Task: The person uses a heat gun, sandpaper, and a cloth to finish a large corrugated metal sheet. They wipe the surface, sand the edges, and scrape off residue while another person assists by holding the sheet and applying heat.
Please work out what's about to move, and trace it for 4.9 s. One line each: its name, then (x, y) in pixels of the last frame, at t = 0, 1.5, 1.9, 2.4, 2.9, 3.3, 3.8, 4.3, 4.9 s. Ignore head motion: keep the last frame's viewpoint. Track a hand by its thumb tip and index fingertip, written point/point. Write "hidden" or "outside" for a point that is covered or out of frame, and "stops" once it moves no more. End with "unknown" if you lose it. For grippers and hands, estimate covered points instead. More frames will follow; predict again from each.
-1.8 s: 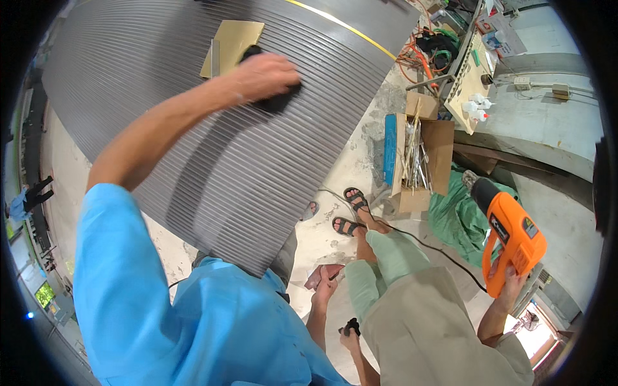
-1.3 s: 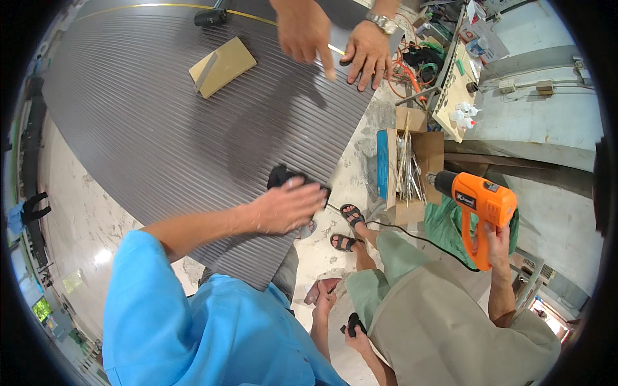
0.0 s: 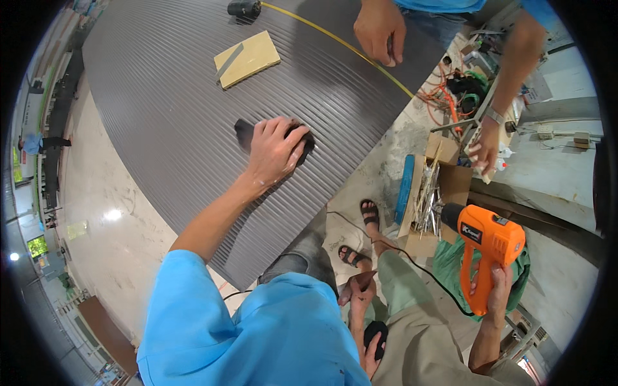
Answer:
black wiping cloth: (274, 139) (289, 106) (295, 79) (362, 111) (332, 87) (306, 71) (225, 89) (208, 119) (299, 66)
folded reddish-brown sandpaper: (356, 286) (354, 265) (352, 253) hidden hidden hidden (345, 261) (337, 255) (338, 255)
left hand: (300, 146)/(304, 131) (313, 129)/(319, 118) (318, 118)/(319, 111) (364, 157)/(362, 152) (340, 130)/(339, 127) (319, 113)/(317, 110) (239, 94)/(250, 81) (236, 132)/(239, 117) (323, 90)/(326, 80)
right hand: (407, 262)/(408, 254) (412, 284)/(405, 271) (396, 249)/(382, 239) (362, 211)/(347, 202) (345, 225)/(341, 213) (351, 206)/(340, 196) (330, 183)/(312, 167) (322, 191)/(310, 169) (341, 179)/(322, 163)

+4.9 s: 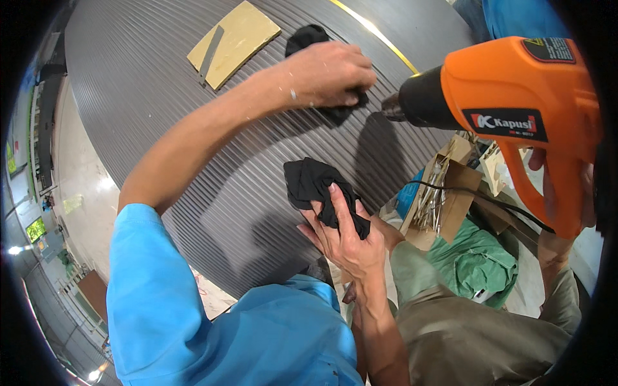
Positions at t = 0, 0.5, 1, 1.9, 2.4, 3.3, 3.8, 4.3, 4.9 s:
black wiping cloth: (321, 60) (337, 58) (349, 53) (337, 47) (368, 76) (376, 47) (325, 39) (346, 46) (352, 75)
folded reddish-brown sandpaper: (350, 292) (349, 291) (348, 288) (362, 281) (365, 284) (381, 277) (397, 270) (381, 271) (379, 262)
left hand: (350, 97)/(356, 85) (363, 108)/(363, 95) (367, 107)/(365, 100) (357, 104)/(355, 97) (384, 133)/(387, 125) (390, 111)/(390, 102) (343, 74)/(345, 65) (366, 105)/(369, 94) (374, 132)/(389, 125)
right hand: (359, 206)/(339, 187) (356, 206)/(338, 187) (347, 208)/(336, 187) (365, 190)/(363, 170) (374, 187)/(372, 170) (406, 151)/(403, 127) (442, 141)/(394, 124) (440, 163)/(409, 139) (450, 191)/(425, 166)

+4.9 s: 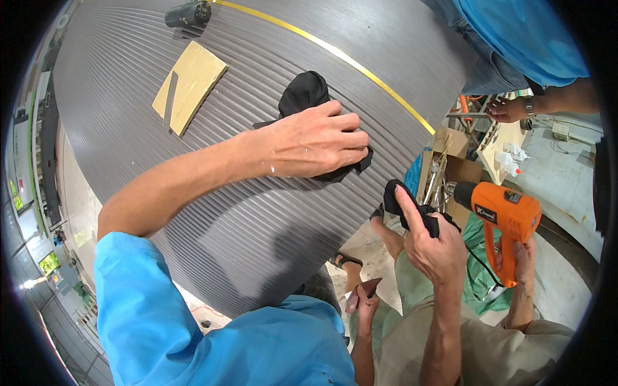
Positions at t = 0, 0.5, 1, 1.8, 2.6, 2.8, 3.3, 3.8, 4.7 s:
black wiping cloth: (309, 101) (285, 92) (272, 79) (216, 98) (296, 79) (277, 66) (314, 107) (242, 287) (179, 332)
folded reddish-brown sandpaper: (363, 292) (369, 288) (371, 286) (357, 267) (356, 282) (351, 278) hidden hidden (178, 322)
left hand: (342, 160)/(358, 148) (312, 150)/(342, 141) (297, 132)/(320, 124) (248, 134)/(253, 109) (335, 135)/(350, 112) (323, 96)/(334, 67) (343, 102)/(352, 80) (251, 312)/(256, 312) (178, 329)/(183, 324)
right hand: (437, 210)/(407, 185) (389, 192)/(364, 158) (401, 201)/(365, 169) (407, 210)/(377, 188) (371, 265)/(374, 250) (358, 277)/(363, 267) (342, 277)/(348, 272) (318, 295)/(317, 294) (185, 332)/(188, 329)

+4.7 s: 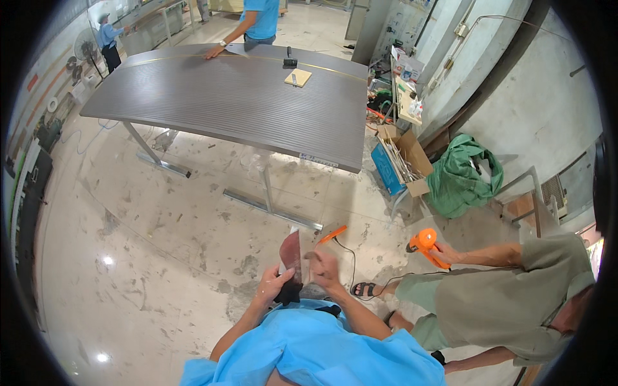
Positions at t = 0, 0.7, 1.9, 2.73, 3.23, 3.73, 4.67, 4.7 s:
black wiping cloth: (288, 293) (229, 339) (173, 323) (147, 289) (85, 190) (71, 138) (96, 87) (96, 87)
folded reddish-brown sandpaper: (291, 256) (219, 307) (181, 288) (98, 113) (95, 96) (103, 87) (115, 70) (115, 70)
small thin metal scraper blade: hidden hidden hidden hidden (90, 92) (100, 83) (116, 66) (116, 66)
left hand: (292, 270)/(293, 268) (225, 319)/(226, 322) (171, 307)/(173, 296) (135, 284)/(138, 285) (81, 183)/(85, 187) (74, 133)/(73, 132) (96, 90)/(98, 94) (97, 89)/(98, 93)
right hand: (306, 258)/(308, 255) (413, 346)/(427, 334) (178, 284)/(181, 284) (98, 122)/(102, 127) (93, 89)/(91, 92) (104, 81)/(99, 83) (118, 64)/(115, 66) (118, 65)/(115, 67)

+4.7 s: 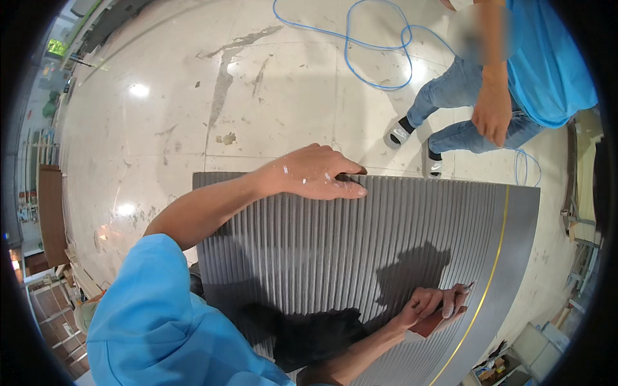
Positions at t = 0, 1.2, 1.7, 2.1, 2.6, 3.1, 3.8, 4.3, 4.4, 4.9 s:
folded reddish-brown sandpaper: (433, 319) (421, 324) (419, 325) (417, 326) (415, 325) (413, 325) (414, 323) (414, 322) (415, 321) (438, 312)
left hand: (360, 186)/(353, 175) (386, 172)/(362, 176) (386, 169)/(370, 176) (403, 173)/(383, 176) (404, 165)/(379, 170) (424, 195)/(434, 168) (348, 237)/(369, 199) (303, 265)/(325, 236) (299, 271)/(320, 243) (222, 268)/(241, 252)
right hand: (465, 308)/(466, 289) (453, 313)/(455, 295) (453, 313)/(455, 296) (452, 314)/(456, 293) (453, 313)/(456, 292) (452, 312)/(455, 292) (449, 312)/(453, 292) (452, 310)/(455, 291) (454, 308)/(457, 289) (474, 306)/(478, 285)

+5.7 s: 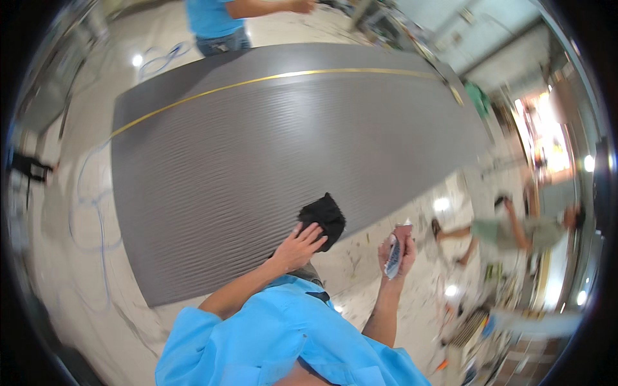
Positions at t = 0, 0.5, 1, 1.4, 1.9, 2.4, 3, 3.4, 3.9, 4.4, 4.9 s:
black wiping cloth: (322, 221) (361, 196) (439, 165) (471, 148) (486, 142) (494, 135) (485, 169) (491, 166) (482, 144) stops
folded reddish-brown sandpaper: (397, 250) (419, 250) (461, 242) (477, 215) (483, 190) (496, 175) (486, 171) (485, 158) (477, 128) (475, 134) (474, 134)
small thin metal scraper blade: (408, 223) (428, 233) (467, 231) (481, 206) hidden hidden hidden (485, 157) (489, 151) (486, 149) (493, 145)
left hand: (315, 255)/(325, 238) (343, 224)/(357, 214) (422, 185)/(435, 178) (460, 162)/(468, 158) (478, 152)/(485, 148) (490, 145)/(494, 142) (488, 171)/(479, 169) (489, 162)/(484, 161) (477, 133)/(475, 128) stops
right hand: (411, 236)/(399, 228) (429, 241)/(420, 237) (466, 235)/(461, 231) (481, 210)/(477, 208) (486, 186)/(482, 184) (498, 171)/(495, 169) (487, 166)/(483, 168) (487, 157)/(483, 156) (489, 152)/(487, 149) (487, 147)/(486, 145) (496, 143)/(493, 142)

